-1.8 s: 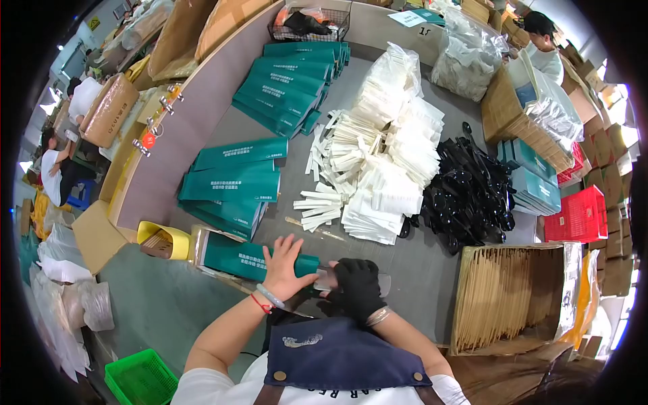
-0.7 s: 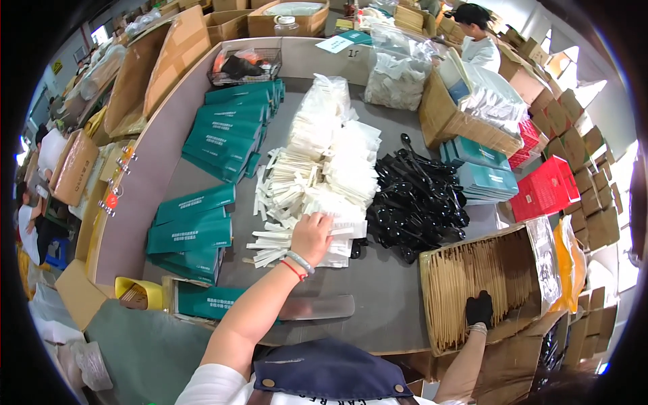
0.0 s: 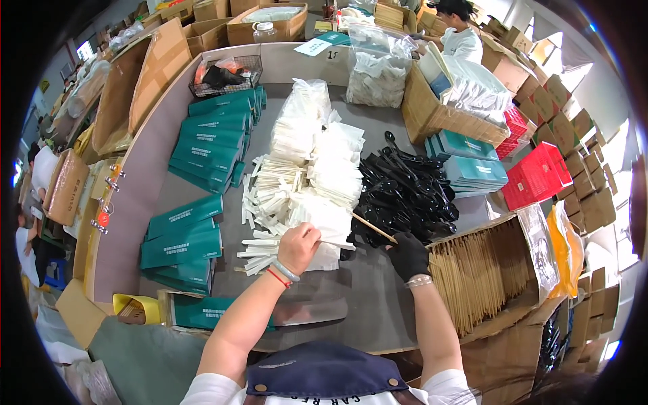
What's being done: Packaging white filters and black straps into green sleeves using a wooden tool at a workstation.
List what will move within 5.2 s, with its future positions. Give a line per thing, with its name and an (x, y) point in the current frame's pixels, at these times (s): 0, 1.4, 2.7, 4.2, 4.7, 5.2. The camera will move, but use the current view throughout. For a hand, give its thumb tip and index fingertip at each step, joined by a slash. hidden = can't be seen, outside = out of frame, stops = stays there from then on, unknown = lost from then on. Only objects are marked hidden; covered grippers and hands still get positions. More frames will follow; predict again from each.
metal guide scoop: (306, 311) (306, 311) (323, 310) (303, 313) stops
green paper sleeve: (221, 312) (223, 315) (235, 316) (174, 256) stops
white folded napkin: (329, 239) (307, 317) hidden hidden hidden hidden
white folded napkin: hidden hidden hidden hidden (322, 243) (310, 313)
left hand: (318, 242)/(317, 238) (297, 334)/(298, 316) (285, 327)/(296, 317) (282, 261)/(277, 261) (317, 239)/(315, 231) (297, 319)/(302, 304)
right hand: (389, 246)/(394, 238) (348, 293)/(348, 290) (321, 328)/(321, 303) (476, 293)/(481, 290) (477, 296)/(481, 291) (406, 233)/(409, 227)

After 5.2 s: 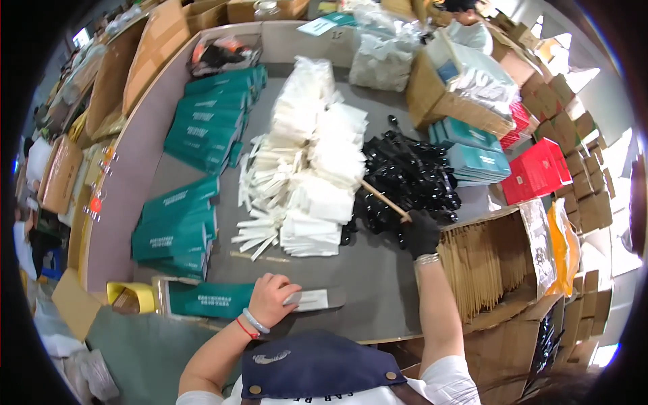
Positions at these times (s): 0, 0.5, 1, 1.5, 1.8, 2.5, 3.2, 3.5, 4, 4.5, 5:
green paper sleeve: (221, 300) (221, 300) (217, 300) (242, 303) (241, 301) (166, 231) stops
pair of wooden chopsticks: (393, 206) (278, 292) (320, 300) (307, 304) hidden hidden hidden hidden hidden hidden hidden
pair of wooden chopsticks: hidden hidden hidden hidden hidden hidden hidden hidden hidden (402, 237) (361, 245)
white folded napkin: (307, 300) (297, 303) (292, 303) hidden hidden hidden hidden hidden hidden hidden hidden
white folded napkin: hidden hidden hidden hidden hidden hidden hidden hidden (313, 230) (301, 297) (308, 296)
left hand: (294, 306)/(299, 291) (289, 324)/(295, 305) (272, 321)/(266, 291) (291, 316)/(293, 287) (290, 309)/(298, 298) (276, 301)/(244, 271) (257, 249)/(255, 248) (300, 232)/(298, 222) (301, 234)/(299, 224) (290, 301)/(294, 288) (310, 254)/(320, 226)
right hand: (406, 219)/(409, 214) (303, 298)/(306, 293) (345, 302)/(332, 292) (337, 303)/(339, 297) (312, 308)/(315, 287) (332, 311)/(334, 285) (454, 270)/(461, 265) (467, 283)/(471, 286) (468, 282)/(470, 284) (406, 258)/(415, 246) (361, 250)/(363, 242)

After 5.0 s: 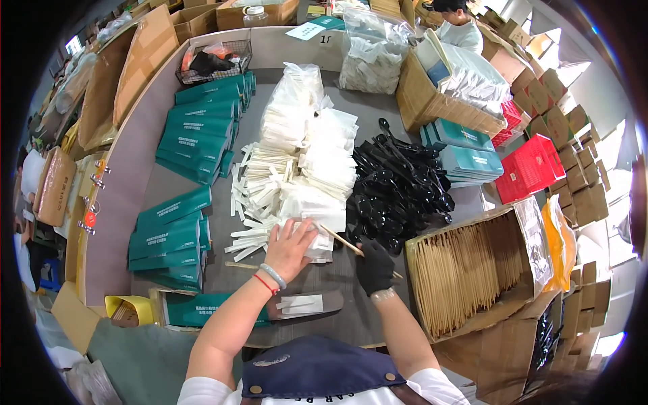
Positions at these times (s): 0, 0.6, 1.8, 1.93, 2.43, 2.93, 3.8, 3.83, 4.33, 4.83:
metal guide scoop: (302, 305) (302, 305) (302, 305) (302, 305) (302, 305) (302, 305) (302, 305) (302, 305) (302, 305) (315, 304)
green paper sleeve: (216, 309) (216, 309) (216, 309) (216, 309) (217, 308) (217, 309) (232, 308) (232, 308) (241, 308) (235, 305)
pair of wooden chopsticks: (357, 250) (352, 235) (355, 227) (388, 236) (333, 283) (323, 303) (327, 299) (326, 300) (313, 306) hidden
black plastic spoon: hidden hidden hidden (372, 266) (307, 302) (289, 303) (287, 299) (287, 299) (297, 299) hidden
white folded napkin: (301, 304) (301, 304) (302, 306) (300, 305) (291, 312) (279, 307) hidden hidden hidden hidden
left hand: (307, 260)/(316, 233) (310, 296)/(314, 278) (290, 326)/(295, 308) (288, 327)/(293, 309) (284, 335)/(287, 315) (271, 326)/(266, 297) (282, 323)/(281, 293) (282, 323)/(281, 293) (290, 320)/(291, 292) (277, 312)/(287, 300)
right hand: (358, 255)/(360, 247) (346, 248)/(352, 242) (345, 246)/(355, 245) (372, 258)/(378, 259) (334, 296)/(338, 290) (315, 313)/(300, 300) (340, 299)/(337, 296) (341, 299)/(338, 296) (336, 301)/(341, 296) (322, 313)/(323, 287)

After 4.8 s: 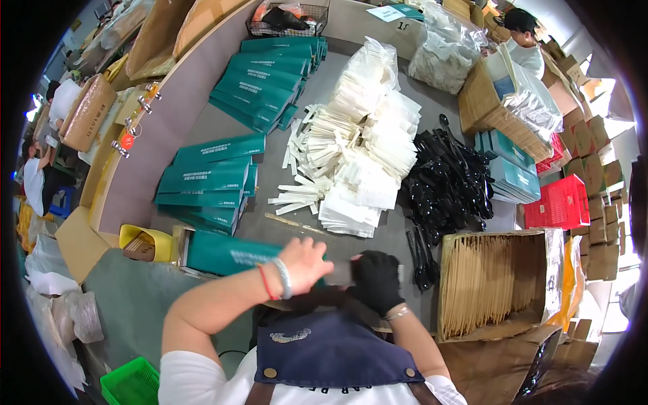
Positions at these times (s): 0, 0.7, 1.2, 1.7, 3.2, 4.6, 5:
metal guide scoop: (352, 273) (351, 276) (329, 274) (329, 274) (329, 274) (361, 266) (342, 279)
green paper sleeve: (263, 259) (202, 183) (202, 183) (202, 183) (202, 183) hidden hidden
green paper sleeve: hidden (244, 260) (242, 260) (242, 260) (245, 259) (198, 200) (198, 200)
left hand: (306, 275)/(321, 265) (301, 273)/(278, 237) (291, 216)/(288, 205) (306, 213)/(306, 211) (305, 291)/(313, 278) (279, 246)/(273, 218) (302, 273)/(278, 235)
right hand: (351, 286)/(359, 260) (353, 293)/(363, 266) (399, 266)/(412, 252) (484, 293)/(486, 295) (342, 272)/(344, 264) (363, 283)/(377, 257) (340, 293)/(350, 267)

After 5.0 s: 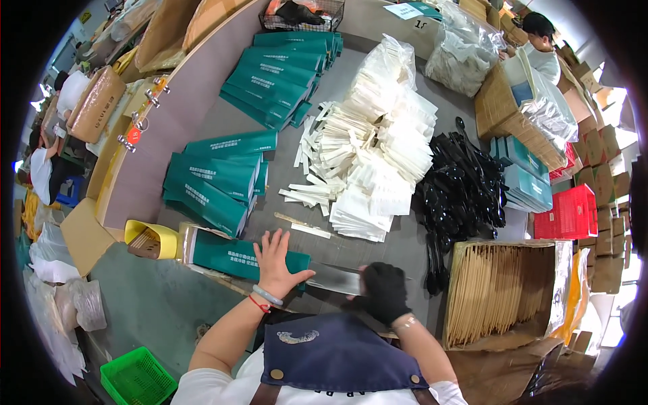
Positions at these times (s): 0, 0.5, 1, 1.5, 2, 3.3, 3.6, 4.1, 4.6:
metal guide scoop: (351, 282) (348, 279) (348, 279) (348, 279) (348, 279) (348, 279) (365, 277) (391, 273) (354, 284)
green paper sleeve: (251, 259) (250, 260) (250, 260) (250, 260) (254, 259) (269, 265) (280, 266) (229, 189) (210, 183)
pair of wooden chopsticks: hidden hidden hidden (438, 245) (341, 273) (340, 285) hidden hidden hidden
white folded napkin: hidden hidden (390, 202) (368, 257) (343, 282) hidden hidden hidden hidden
left hand: (311, 274)/(287, 235) (308, 229)/(305, 228) (376, 208)/(379, 198) (355, 260)/(355, 253) (317, 298)/(329, 283) (319, 290)/(326, 257) (327, 284)/(343, 266) (276, 220)/(286, 210) (309, 272)/(286, 233)
right hand: (348, 297)/(360, 270) (470, 281)/(480, 278) (487, 305)/(487, 307) (442, 269)/(447, 267) (369, 279)/(373, 273) (367, 292)/(369, 283) (347, 291)/(358, 270) (385, 293)/(408, 271) (350, 297)/(367, 273)

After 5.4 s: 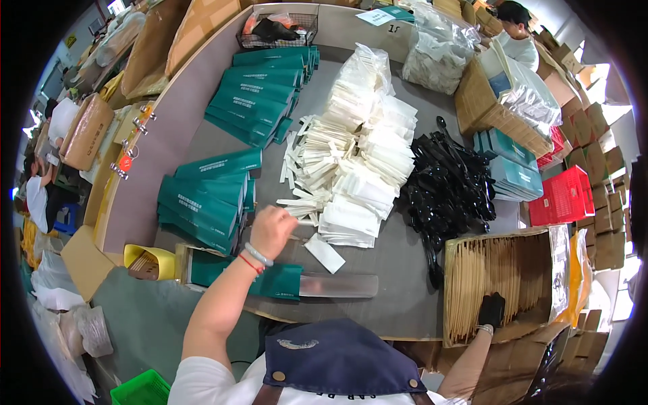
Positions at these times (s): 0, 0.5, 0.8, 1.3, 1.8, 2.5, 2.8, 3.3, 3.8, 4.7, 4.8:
metal guide scoop: (333, 287) (333, 287) (333, 287) (333, 287) (333, 287) (333, 287) (352, 284) (350, 287) (379, 281) (378, 280) (383, 277)
green paper sleeve: (246, 276) (246, 276) (246, 276) (246, 276) (245, 276) (265, 279) (270, 279) (256, 280) (195, 208) (236, 119) (234, 134)
stack of green sleeves: (209, 199) (209, 199) (209, 199) (209, 199) (209, 199) (209, 199) (209, 199) (209, 199) (207, 195) (249, 99) (247, 115)
pair of wooden chopsticks: hidden hidden (443, 242) (408, 251) (344, 275) (337, 293) hidden hidden hidden hidden hidden
black plastic spoon: hidden hidden hidden hidden (341, 285) (327, 281) hidden hidden hidden hidden hidden
white folded napkin: (324, 253) (328, 256) (356, 277) (348, 286) (327, 286) hidden hidden hidden hidden hidden hidden
left hand: (294, 227)/(294, 226) (308, 256)/(311, 248) (324, 282)/(322, 273) (315, 292)/(316, 290) (306, 303)/(313, 288) (316, 304)/(322, 273) (321, 296)/(329, 270) (304, 291)/(318, 282) (231, 245)/(212, 193) (272, 160)/(260, 123) (275, 195)/(269, 168)
right hand: (488, 295)/(493, 295) (500, 294)/(497, 291) (440, 272)/(449, 268) (415, 273)/(420, 271) (362, 288)/(360, 274) (366, 293)/(368, 290) (336, 292)/(343, 281) (343, 301)/(350, 275) (372, 294)/(389, 275) stops

